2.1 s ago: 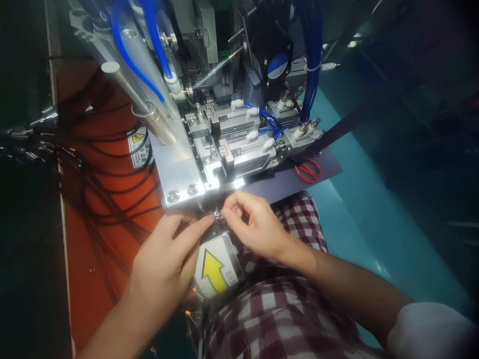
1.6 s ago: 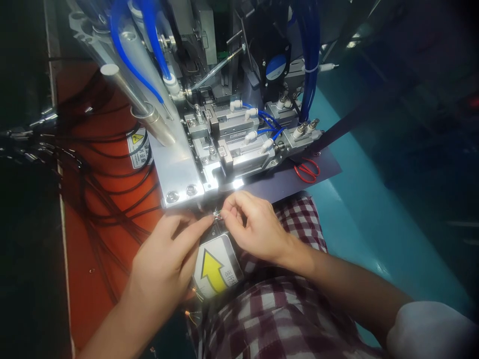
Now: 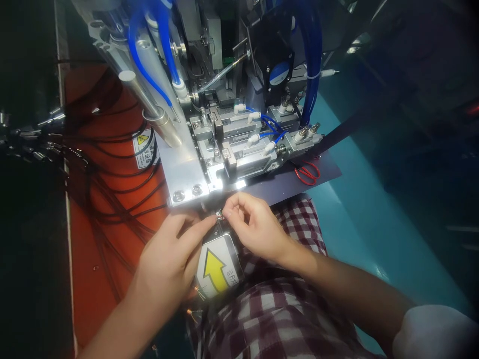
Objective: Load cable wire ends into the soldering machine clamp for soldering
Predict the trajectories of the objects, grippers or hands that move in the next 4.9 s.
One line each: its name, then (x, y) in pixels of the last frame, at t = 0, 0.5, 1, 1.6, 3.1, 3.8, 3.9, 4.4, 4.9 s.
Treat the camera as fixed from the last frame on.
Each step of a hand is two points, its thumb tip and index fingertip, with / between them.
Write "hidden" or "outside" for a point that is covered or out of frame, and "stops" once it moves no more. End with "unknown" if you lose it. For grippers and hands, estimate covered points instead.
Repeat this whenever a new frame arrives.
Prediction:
right hand: (227, 213)/(227, 219) (227, 213)/(228, 219) (225, 212)/(224, 214) (227, 209)/(216, 210) (225, 211)/(227, 217) (222, 210)/(224, 218) (220, 211)/(225, 221) (222, 223)/(227, 229) (223, 215)/(229, 221)

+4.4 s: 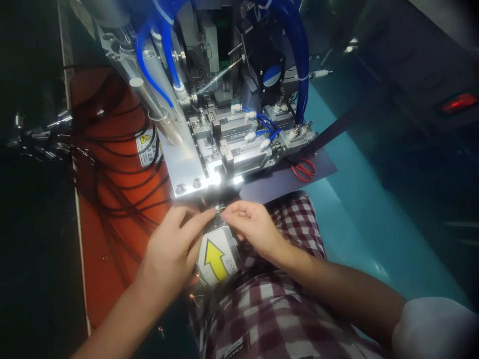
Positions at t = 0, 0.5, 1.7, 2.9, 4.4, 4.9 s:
black cable with stripped wire ends: (159, 203) (163, 200) (169, 200) (177, 200) hidden (184, 273)
left hand: (200, 225)/(213, 213) (200, 226)/(213, 214) (199, 223)/(215, 214) (197, 224)/(214, 215) (197, 225)/(209, 215) (166, 233)/(192, 225)
right hand: (221, 216)/(226, 222) (222, 208)/(227, 214) (222, 205)/(226, 214) (222, 200)/(230, 214) (221, 198)/(226, 215) (219, 201)/(227, 212)

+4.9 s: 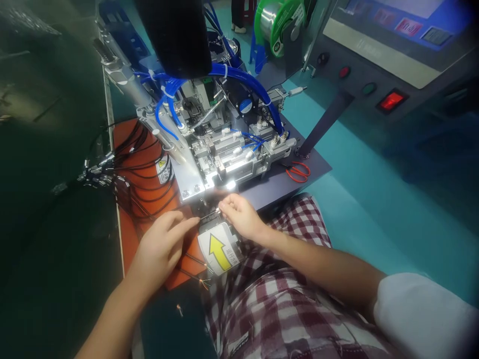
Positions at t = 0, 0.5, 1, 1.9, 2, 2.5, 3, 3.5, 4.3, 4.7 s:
black cable with stripped wire ends: (180, 222) (150, 234) (144, 256) (157, 258) (156, 254) (148, 229) (143, 230) (143, 230) hidden hidden
black cable with stripped wire ends: (182, 270) (182, 270) (182, 270) (182, 270) (182, 270) (182, 270) (182, 270) (167, 268) (201, 224) (195, 218)
left hand: (179, 229)/(198, 223) (172, 225)/(177, 223) (167, 233)/(168, 237) (159, 239)/(179, 231) (158, 240)/(179, 231) (157, 214)/(174, 209) (166, 210)/(170, 208) (173, 255)/(181, 261) (203, 237)/(217, 230) (209, 227)/(212, 227)
right hand: (218, 203)/(225, 211) (217, 203)/(225, 211) (215, 205)/(225, 211) (287, 217)/(292, 221) (289, 218)/(294, 223) (276, 228)/(282, 232) (283, 235)/(290, 238) (267, 237)/(277, 240) (232, 228)/(235, 226) (215, 224)/(222, 223)

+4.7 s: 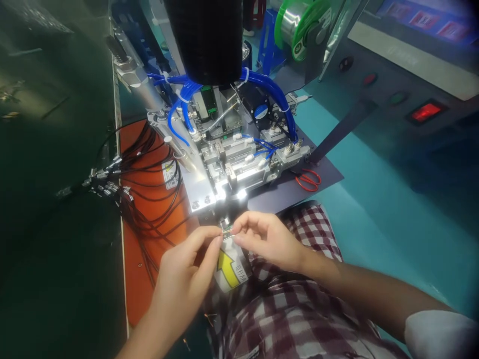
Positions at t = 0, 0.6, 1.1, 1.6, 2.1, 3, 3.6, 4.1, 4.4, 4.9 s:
left hand: (220, 242)/(222, 241) (214, 242)/(217, 237) (214, 239)/(216, 236) (215, 239)/(212, 234) (216, 240)/(212, 242) (218, 243)/(215, 244) (218, 236)/(214, 241) (215, 236)/(210, 240) (215, 236)/(210, 242) (218, 236)/(215, 240)
right hand: (227, 240)/(234, 237) (219, 233)/(228, 234) (218, 237)/(227, 234) (221, 244)/(224, 250) (220, 249)/(222, 253) (217, 238)/(226, 239) (221, 238)/(227, 237) (204, 245)/(222, 240) (214, 236)/(221, 240) (222, 231)/(227, 237)

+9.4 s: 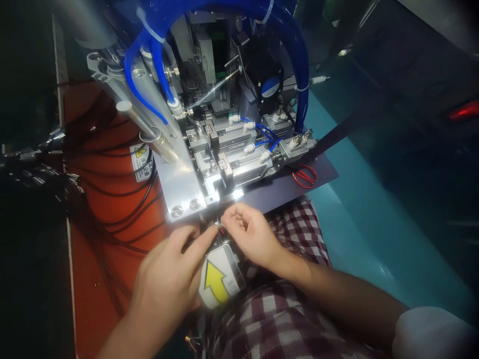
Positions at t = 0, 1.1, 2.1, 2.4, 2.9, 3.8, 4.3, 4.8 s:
right hand: (221, 220)/(226, 227) (222, 222)/(226, 227) (220, 220)/(225, 227) (217, 218)/(221, 224) (221, 221)/(225, 226) (229, 229)/(228, 238) (223, 224)/(228, 229) (223, 219)/(227, 226)

